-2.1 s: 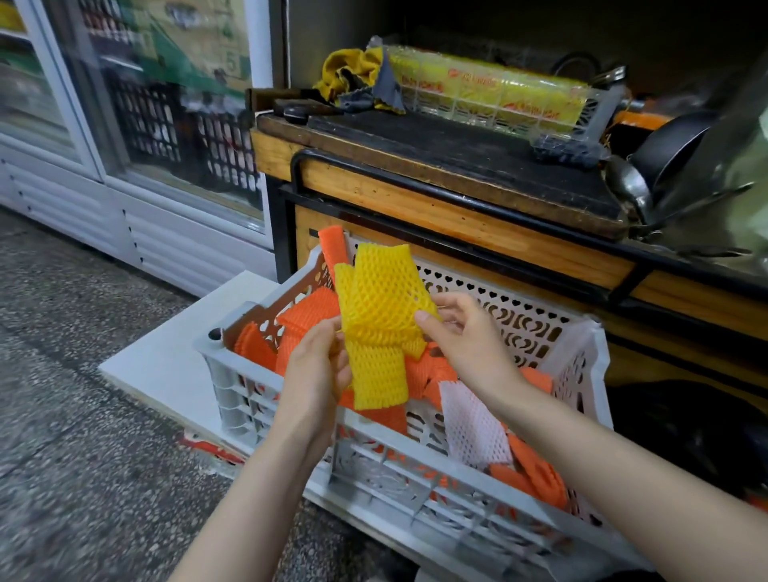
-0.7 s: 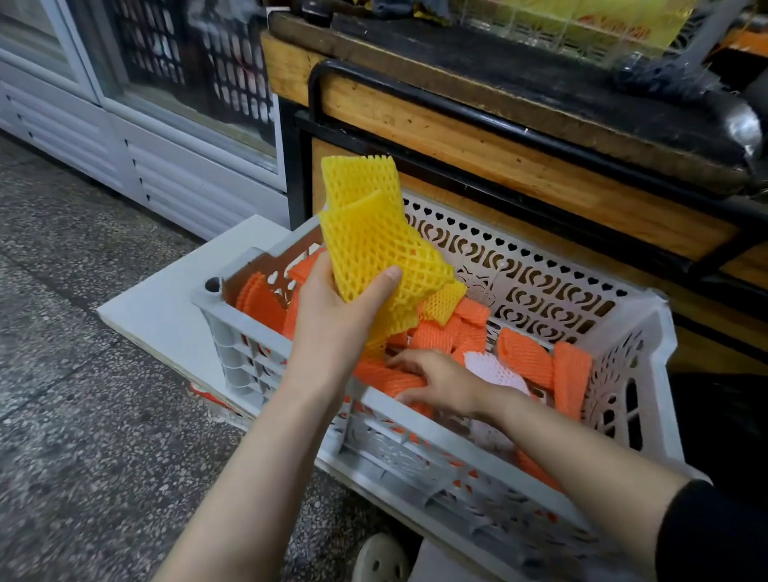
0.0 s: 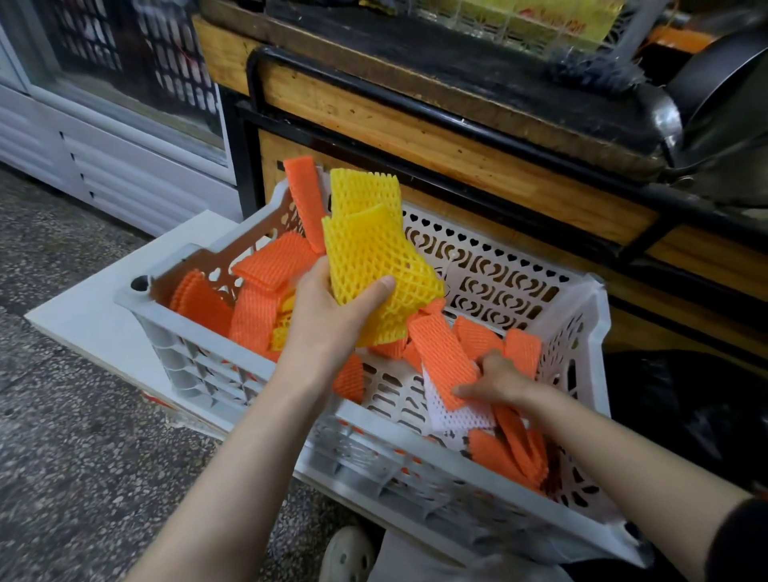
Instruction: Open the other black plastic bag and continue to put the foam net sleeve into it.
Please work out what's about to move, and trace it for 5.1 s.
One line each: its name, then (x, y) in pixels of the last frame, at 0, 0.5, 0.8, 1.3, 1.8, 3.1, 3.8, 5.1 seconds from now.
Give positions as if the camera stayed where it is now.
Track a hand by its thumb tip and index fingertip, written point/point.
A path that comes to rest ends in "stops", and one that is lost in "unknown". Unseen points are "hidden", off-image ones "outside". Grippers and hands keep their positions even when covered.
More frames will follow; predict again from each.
bunch of yellow foam net sleeves: (376, 258) (368, 265) (380, 279) (439, 297) outside outside outside hidden
orange foam net sleeve: (443, 358) (444, 312) (533, 231) (564, 337) outside outside outside outside
white foam net sleeve: (454, 406) (455, 371) (574, 329) hidden hidden hidden outside hidden
black plastic bag: (684, 414) (684, 414) (684, 414) (684, 414) (684, 414) outside outside outside
left hand: (390, 274)/(370, 249) (385, 278)/(360, 253) (389, 304)/(362, 273) (481, 291)/(537, 317) outside outside outside (710, 458)/(661, 404)
right hand: (449, 392)/(472, 368) (448, 348)/(447, 331) (520, 283)/(539, 249) (591, 386)/(552, 316) outside outside outside outside

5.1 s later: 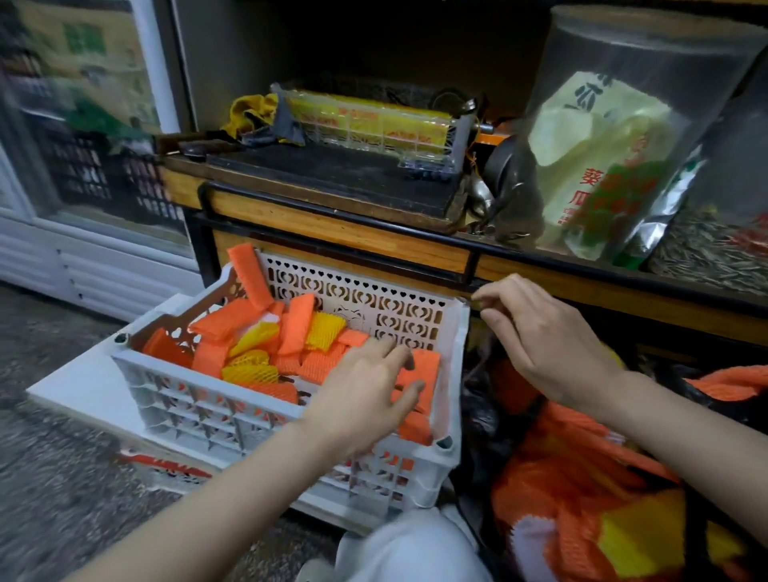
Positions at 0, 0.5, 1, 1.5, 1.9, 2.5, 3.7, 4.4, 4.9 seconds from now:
long yellow foam net sleeve: (254, 337) (258, 327) (262, 317) (237, 280) (243, 309) (189, 338) (170, 327) (203, 339) (273, 345)
short yellow foam net sleeve: (324, 331) (324, 331) (325, 332) (324, 282) (254, 289) (211, 296) (185, 287) (228, 299) (289, 308)
white foam net sleeve: hidden hidden hidden (264, 302) (260, 320) (253, 353) (270, 382) (323, 309) (312, 302)
left hand: (428, 370)/(419, 351) (277, 326)/(274, 300) (260, 316)/(252, 319) (226, 266)/(223, 273) (211, 280)/(233, 290) (195, 304)/(186, 297) (168, 294)/(163, 290) (209, 305)/(201, 300) (290, 320)/(290, 324)
right hand: (480, 304)/(474, 299) (330, 328)/(333, 307) (321, 336)/(336, 338) (326, 291)/(339, 277) (274, 294)/(263, 290) (221, 316)/(218, 308) (254, 376)/(261, 383) (315, 310)/(327, 309) (301, 323)/(327, 297)

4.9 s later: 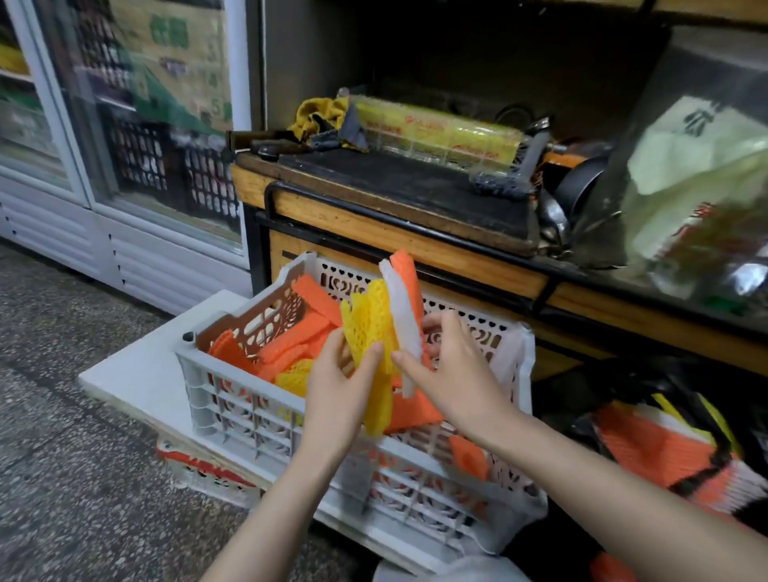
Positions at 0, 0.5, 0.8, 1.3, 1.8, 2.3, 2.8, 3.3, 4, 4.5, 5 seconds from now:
black plastic bag: (648, 468) (648, 468) (648, 468) (708, 581) (694, 556) (668, 556) (656, 553) (656, 555) (661, 518) stops
long yellow foam net sleeve: (366, 366) (613, 381) outside outside (711, 431) (644, 473) (633, 481) (681, 493) (686, 541) hidden hidden
short yellow foam net sleeve: (382, 326) (596, 329) outside outside (678, 414) (625, 446) (613, 452) (649, 451) hidden hidden hidden
white foam net sleeve: (402, 322) (619, 295) outside outside (662, 388) (603, 423) (578, 425) (625, 418) hidden hidden hidden
yellow foam net sleeve: hidden (299, 382) (299, 382) (299, 382) (299, 382) (299, 382) (299, 382) (299, 382) (299, 382) (301, 404) (297, 407)
orange foam net sleeve: (414, 410) (414, 410) (414, 410) (414, 410) (414, 410) (414, 410) (414, 410) (414, 410) (414, 410) (414, 410) (400, 395)
left hand: (381, 339)/(380, 344) (561, 314)/(575, 320) outside (685, 415)/(693, 432) (681, 370)/(673, 387) (641, 372)/(632, 388) (648, 383)/(655, 405) (658, 388)/(666, 413) (425, 355)/(421, 331) (326, 377)/(334, 355) (313, 378)/(316, 373)
right hand: (392, 343)/(417, 317) (548, 366)/(603, 314) outside outside (710, 452)/(716, 399) (641, 453)/(634, 416) (635, 466)/(606, 422) (677, 464)/(657, 421) (510, 338)/(502, 318) (391, 403)/(384, 370) (396, 382)/(397, 371)

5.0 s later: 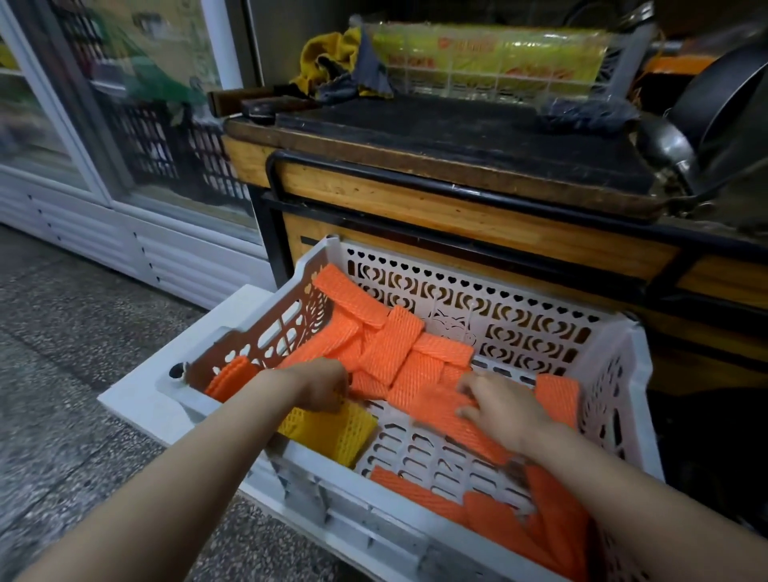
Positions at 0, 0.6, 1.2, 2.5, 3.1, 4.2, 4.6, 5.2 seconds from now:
yellow foam net sleeve: (330, 430) (392, 358) (324, 349) (391, 350) (363, 346) (729, 500) outside outside
orange foam net sleeve: (456, 420) (434, 370) (359, 363) (438, 367) (411, 366) outside hidden outside
bunch of orange foam net sleeves: (444, 504) (444, 504) (444, 504) (494, 523) (529, 421) hidden hidden hidden
left hand: (344, 400)/(348, 389) (403, 325)/(418, 319) (365, 360)/(346, 334) (436, 367)/(418, 336) (413, 361)/(388, 329) outside unknown
right hand: (450, 401)/(450, 384) (432, 350)/(424, 335) (421, 414)/(417, 405) (499, 517)/(491, 505) (521, 406)/(537, 363) outside unknown

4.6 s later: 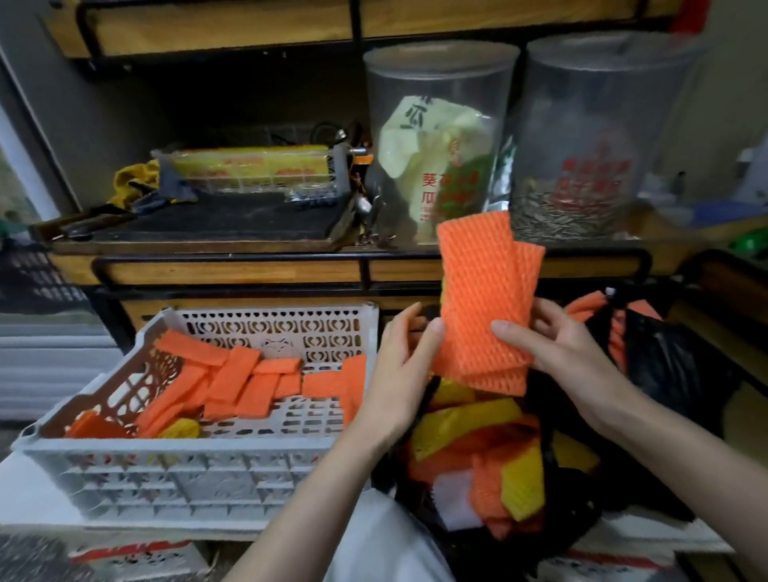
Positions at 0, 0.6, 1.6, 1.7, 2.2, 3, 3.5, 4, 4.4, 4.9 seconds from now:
black plastic bag: (486, 468) (485, 447) (468, 426) (470, 425) (480, 434) (481, 399) stops
yellow foam net sleeve: (380, 343) (497, 336) (444, 313) (444, 314) (460, 310) (471, 313) stops
orange foam net sleeve: (504, 314) (478, 350) (445, 342) (443, 345) (447, 345) hidden hidden hidden hidden hidden
bunch of orange foam net sleeves: (482, 300) (462, 358) (437, 350) (436, 352) (447, 352) (498, 353) stops
orange foam net sleeve: (233, 374) (233, 374) (233, 374) (233, 374) (233, 374) (233, 374) (233, 374) (253, 366) (218, 342) (149, 344)
orange foam net sleeve: (277, 366) (277, 366) (277, 366) (277, 366) (277, 366) (277, 366) (277, 366) (284, 372) (261, 325) (173, 336)
left hand: (445, 319)/(431, 300) (410, 312)/(415, 329) (383, 313)/(399, 314) (381, 316)/(392, 323) (399, 344)/(408, 339) (218, 363)/(213, 344) (235, 373)/(220, 358) (242, 373)/(238, 374) (218, 344)/(211, 339) (178, 348)/(181, 344)
right hand: (493, 327)/(496, 293) (487, 371)/(500, 322) (439, 352)/(438, 314) (439, 359)/(439, 315) (460, 346)/(453, 321) (269, 335)/(263, 318) (282, 375)/(279, 354) (290, 375)/(291, 378) (264, 336)/(267, 327) (171, 396)/(170, 371)

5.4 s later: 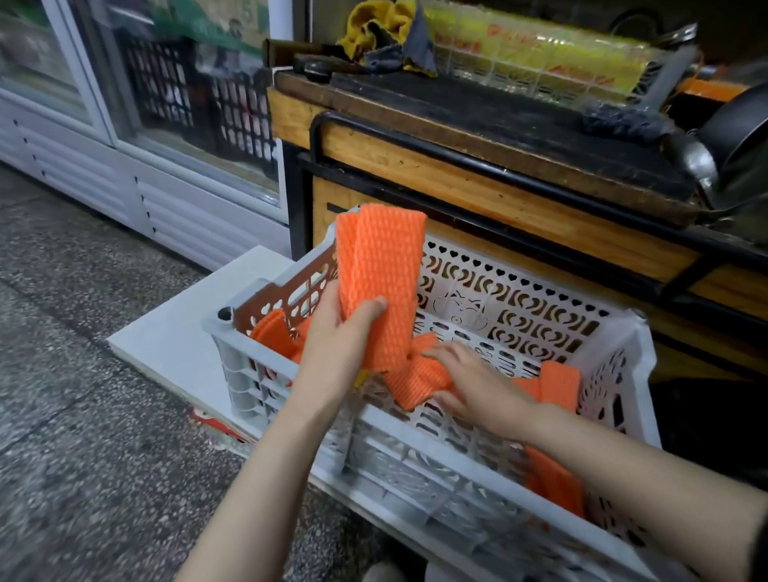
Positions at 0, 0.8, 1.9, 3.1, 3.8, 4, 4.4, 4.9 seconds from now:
orange foam net sleeve: (354, 276) (366, 273) (422, 302) outside outside outside outside outside
orange foam net sleeve: (388, 286) (400, 285) (447, 315) outside outside outside outside outside
orange foam net sleeve: (418, 378) (452, 363) (497, 313) outside outside outside outside (763, 450)
left hand: (378, 283)/(374, 268) (392, 282)/(387, 273) (443, 316)/(432, 301) outside outside outside outside outside
right hand: (428, 390)/(415, 346) (447, 373)/(457, 341) (508, 323)/(493, 326) outside outside outside outside outside

